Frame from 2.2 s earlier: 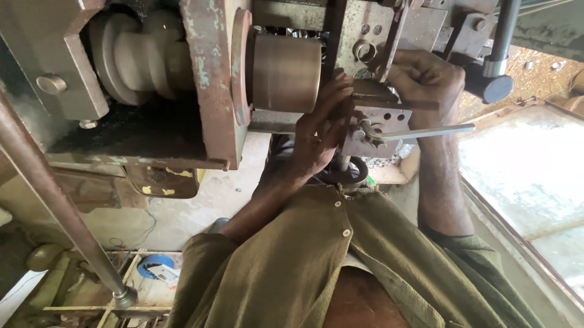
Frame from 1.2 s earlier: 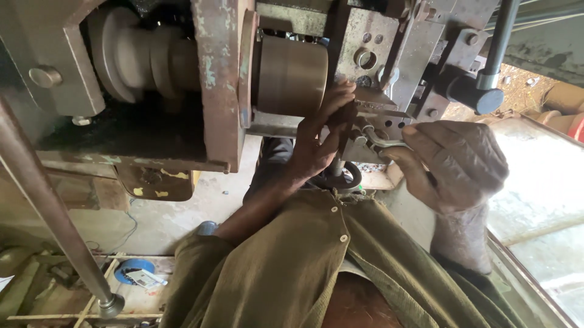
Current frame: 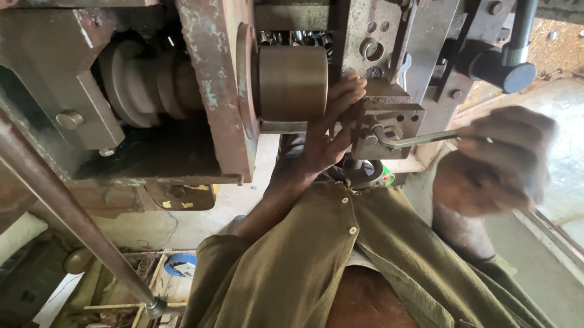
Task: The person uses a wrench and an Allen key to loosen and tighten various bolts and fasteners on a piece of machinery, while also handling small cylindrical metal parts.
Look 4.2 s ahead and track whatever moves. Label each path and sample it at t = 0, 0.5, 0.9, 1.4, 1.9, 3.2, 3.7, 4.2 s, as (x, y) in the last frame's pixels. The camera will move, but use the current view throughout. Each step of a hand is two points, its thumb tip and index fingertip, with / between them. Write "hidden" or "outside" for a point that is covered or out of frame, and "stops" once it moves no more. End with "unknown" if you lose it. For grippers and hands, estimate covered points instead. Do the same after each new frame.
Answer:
steel Allen key: (427, 138) (439, 128) (441, 128) (427, 119) (426, 115) (425, 133) (428, 134) (431, 123)
right hand: (513, 180)/(468, 136) (556, 186)/(538, 143) (557, 150)/outside (536, 87)/(529, 62) (539, 75)/(463, 81) (413, 153)/(435, 115) (417, 152)/(442, 119) (420, 140)/(442, 114)

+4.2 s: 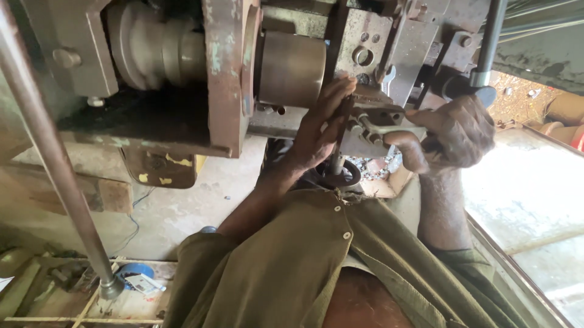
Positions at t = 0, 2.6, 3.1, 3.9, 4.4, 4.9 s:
open-ended silver wrench: (388, 82) (388, 82) (388, 82) (388, 82) (388, 82) (366, 89)
left hand: (342, 119)/(350, 86) (240, 251)/(230, 247) (258, 172)/(250, 158) (337, 49)/(330, 35) (330, 34)/(336, 23) (329, 56)/(331, 40)

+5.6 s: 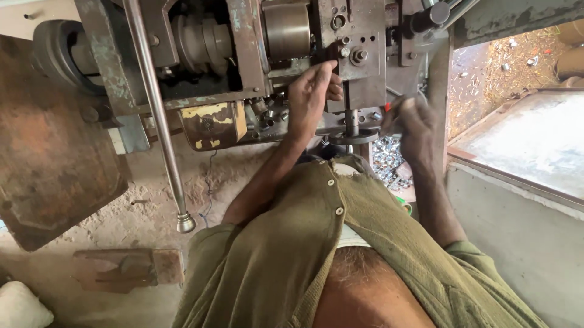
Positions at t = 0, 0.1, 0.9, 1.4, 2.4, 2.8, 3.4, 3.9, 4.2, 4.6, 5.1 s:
open-ended silver wrench: (409, 106) (365, 96) (378, 75) (370, 79) (359, 80) (344, 88) (331, 83) (325, 87) (333, 88) (423, 98) (406, 90)
left hand: (327, 69)/(336, 62) (323, 60)/(341, 63) (344, 55)/(348, 63) (330, 69)/(336, 65) (345, 95)/(333, 56) (345, 97)/(335, 56) (297, 121)/(324, 78) (286, 99)/(315, 80) (295, 94)/(307, 104) (296, 142)/(296, 127) (276, 157)/(277, 147)
right hand: (401, 100)/(388, 110) (376, 109)/(368, 122) (390, 91)/(384, 100) (379, 102)/(370, 98) (357, 94)/(356, 111) (330, 107)/(335, 121) (313, 92)/(311, 109) (302, 85)/(298, 100) (324, 81)/(304, 98) (401, 103)/(402, 99) (399, 100)/(410, 95)

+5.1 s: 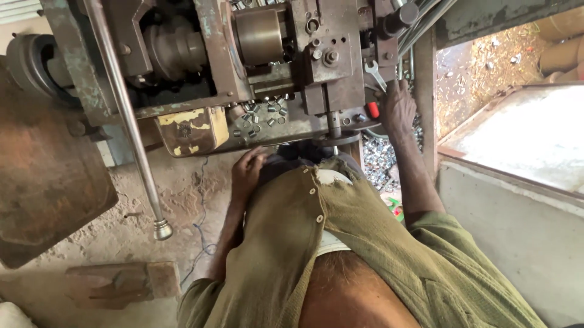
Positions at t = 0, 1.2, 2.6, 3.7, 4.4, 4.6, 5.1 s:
open-ended silver wrench: (381, 82) hidden hidden (349, 124) stops
long steel lever with knob: (125, 109) (125, 89) (135, 122) (147, 125) (147, 111) (125, 101) (46, 139)
dark feed lever with round hub: (400, 6) (400, 6) outside (435, 72) (422, 88) (421, 95) (372, 75)
left hand: (259, 158)/(260, 148) (150, 178)/(147, 178) (168, 184)/(178, 187) (181, 194)/(167, 171) (176, 195)/(161, 160) (168, 200)/(156, 175) (162, 154)/(141, 148)
right hand: (379, 94)/(389, 87) (442, 61)/(442, 64) outside (450, 101)/(457, 105) (431, 114)/(432, 113) (427, 124)/(429, 126) (391, 104)/(395, 101)

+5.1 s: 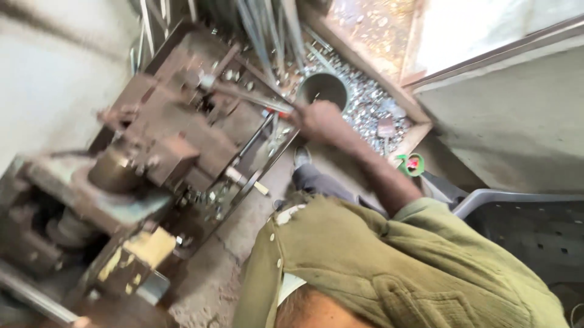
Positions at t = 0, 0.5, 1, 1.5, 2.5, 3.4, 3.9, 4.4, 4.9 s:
long steel lever with knob: (32, 293) (80, 218) (123, 152) (161, 92) (135, 192) (129, 210) (119, 227) (125, 211) (129, 211)
dark feed lever with round hub: (265, 103) (295, 100) (322, 97) (348, 95) (336, 60) (326, 74) (318, 64) stops
black handwheel: (246, 182) (246, 182) (246, 182) (246, 182) (246, 182) (246, 182) (246, 182) (302, 142) (302, 138)
lathe slide with tool post: (169, 157) (169, 157) (169, 157) (169, 157) (169, 157) (169, 157) (169, 157) (256, 95) (261, 92)
left hand: (76, 275)/(67, 276) outside outside (338, 138)/(340, 130) (168, 257)/(173, 242) (156, 275)/(156, 265) outside/(119, 321) outside/(136, 313) (118, 327)/(130, 314)
right hand: (291, 116)/(297, 110) (307, 126)/(303, 110) (321, 136)/(320, 126) (359, 117)/(368, 115) (332, 63)/(337, 62) (316, 73)/(320, 60) (323, 133)/(316, 128) (298, 157)/(302, 156) (298, 154)/(291, 148)

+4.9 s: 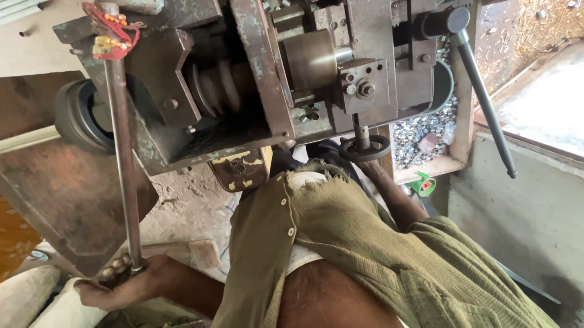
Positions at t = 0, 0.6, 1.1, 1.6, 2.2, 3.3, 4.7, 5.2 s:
long steel lever with knob: (125, 159) (115, 160) (116, 159) (115, 162) (115, 156) (111, 158) (118, 155) (115, 159)
lathe slide with tool post: (365, 87) (360, 81) (361, 79) (359, 79) (357, 80) (354, 80) (360, 81) (360, 85)
left hand: (78, 294)/(95, 277) (73, 290)/(85, 273) (73, 288)/(84, 274) (71, 290)/(90, 276) (75, 288)/(83, 274) (75, 286)/(85, 275) (95, 274)/(91, 269) (73, 281)/(82, 270)
right hand: (339, 147)/(336, 138) (358, 166)/(355, 171) (373, 148)/(368, 145) (346, 166)/(342, 167) (371, 157)/(348, 167) (359, 155)/(352, 163) (338, 155)/(338, 151) (346, 159)/(345, 152)

